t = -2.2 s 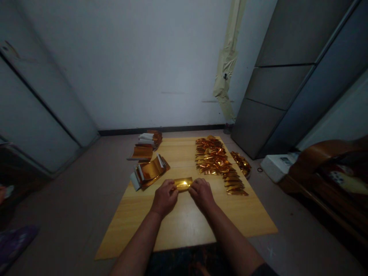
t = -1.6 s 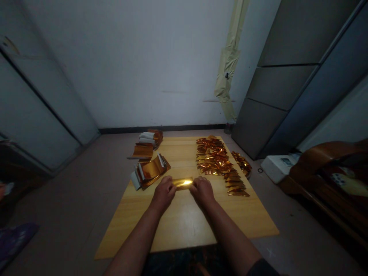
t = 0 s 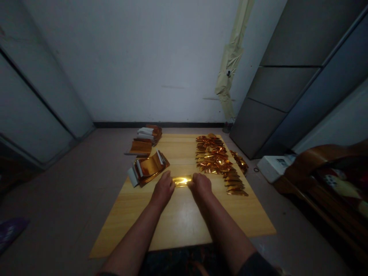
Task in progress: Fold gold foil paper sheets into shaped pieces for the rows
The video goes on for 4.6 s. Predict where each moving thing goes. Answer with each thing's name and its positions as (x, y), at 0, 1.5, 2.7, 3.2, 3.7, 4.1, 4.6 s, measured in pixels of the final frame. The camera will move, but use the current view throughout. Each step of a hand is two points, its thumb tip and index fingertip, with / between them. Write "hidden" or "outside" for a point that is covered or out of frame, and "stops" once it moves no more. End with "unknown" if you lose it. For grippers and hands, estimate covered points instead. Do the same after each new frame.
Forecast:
left hand: (173, 182)/(173, 183) (175, 190)/(178, 189) (172, 183)/(172, 183) (171, 182)/(172, 174) (172, 184)/(174, 180) (173, 186)/(176, 177) (171, 188)/(176, 186)
right hand: (191, 183)/(192, 183) (193, 184)/(191, 184) (180, 182)/(183, 180) (193, 184)/(190, 177) (194, 185)/(191, 182) (194, 186)/(189, 180) (193, 189)/(190, 186)

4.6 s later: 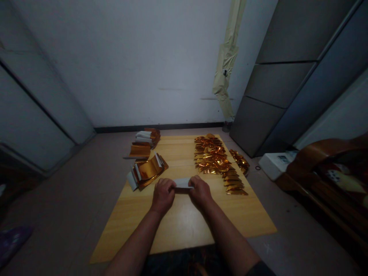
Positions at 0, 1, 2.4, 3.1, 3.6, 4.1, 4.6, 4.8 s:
left hand: (171, 190)/(175, 188) (177, 198)/(180, 194) (176, 192)/(179, 189) (177, 193)/(180, 191) (178, 198)/(182, 191) (184, 198)/(183, 195) stops
right hand: (193, 190)/(189, 187) (190, 184)/(188, 181) (185, 191)/(182, 187) (193, 194)/(191, 190) (191, 199)/(190, 196) (190, 197)/(189, 195) (191, 193)/(188, 195) (190, 192)/(188, 195)

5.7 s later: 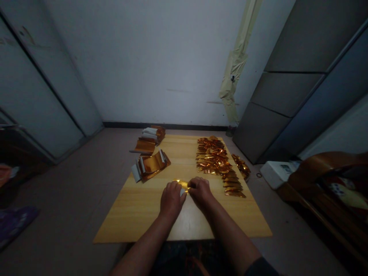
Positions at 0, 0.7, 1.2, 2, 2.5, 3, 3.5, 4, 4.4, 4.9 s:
left hand: (184, 193)/(182, 190) (179, 185)/(184, 182) (178, 188)/(185, 182) (177, 190)/(179, 192) (178, 193)/(181, 193) (174, 197)/(180, 193) (175, 195)/(181, 193) (170, 200)/(180, 191) (170, 202)/(179, 188) (171, 205)/(179, 194)
right hand: (191, 189)/(188, 188) (183, 198)/(181, 198) (182, 196)/(180, 196) (180, 195)/(180, 197) (182, 195)/(181, 196) (181, 188)/(181, 192) (184, 189)/(184, 191) (182, 187)/(182, 189) stops

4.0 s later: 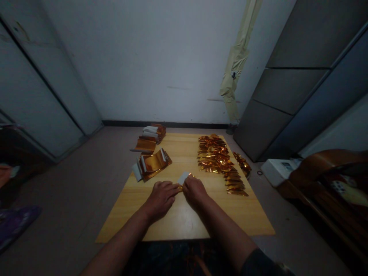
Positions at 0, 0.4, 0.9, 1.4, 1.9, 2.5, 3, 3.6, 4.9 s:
left hand: (172, 198)/(182, 190) (172, 201)/(180, 187) (173, 203)/(181, 192) (173, 204)/(181, 193) (177, 193)/(178, 192) (178, 185)/(178, 188) (183, 190)/(180, 189) (181, 194)/(183, 189) (181, 198)/(185, 188)
right hand: (184, 185)/(184, 187) (184, 186)/(183, 187) (184, 185)/(184, 186) (185, 187)/(185, 186) (188, 187)/(187, 188) (186, 195)/(186, 193) (186, 193)/(187, 194) (192, 188)/(189, 189) (191, 185)/(191, 185)

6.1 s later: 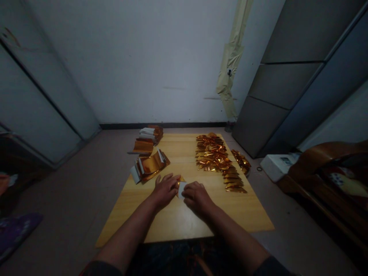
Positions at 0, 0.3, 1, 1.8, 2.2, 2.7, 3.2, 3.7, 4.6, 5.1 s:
gold foil paper sheet: (181, 187) (181, 187) (179, 188) (178, 188) (179, 187) (180, 187) (182, 182) (187, 184) stops
left hand: (175, 190)/(181, 184) (174, 191)/(181, 181) (177, 193)/(181, 183) (178, 193)/(181, 178) (179, 194)/(181, 179) (178, 194)/(181, 186) (182, 192)/(183, 185) (179, 188)/(184, 185) (185, 186)/(183, 187) (183, 181)/(186, 179)
right hand: (184, 200)/(181, 199) (183, 197)/(182, 197) (182, 193)/(179, 196) (181, 191)/(177, 189) (181, 191)/(176, 189) (187, 191)/(186, 189) (185, 191)/(179, 190) (192, 193)/(191, 195) (193, 188)/(192, 190) (195, 184)/(192, 183)

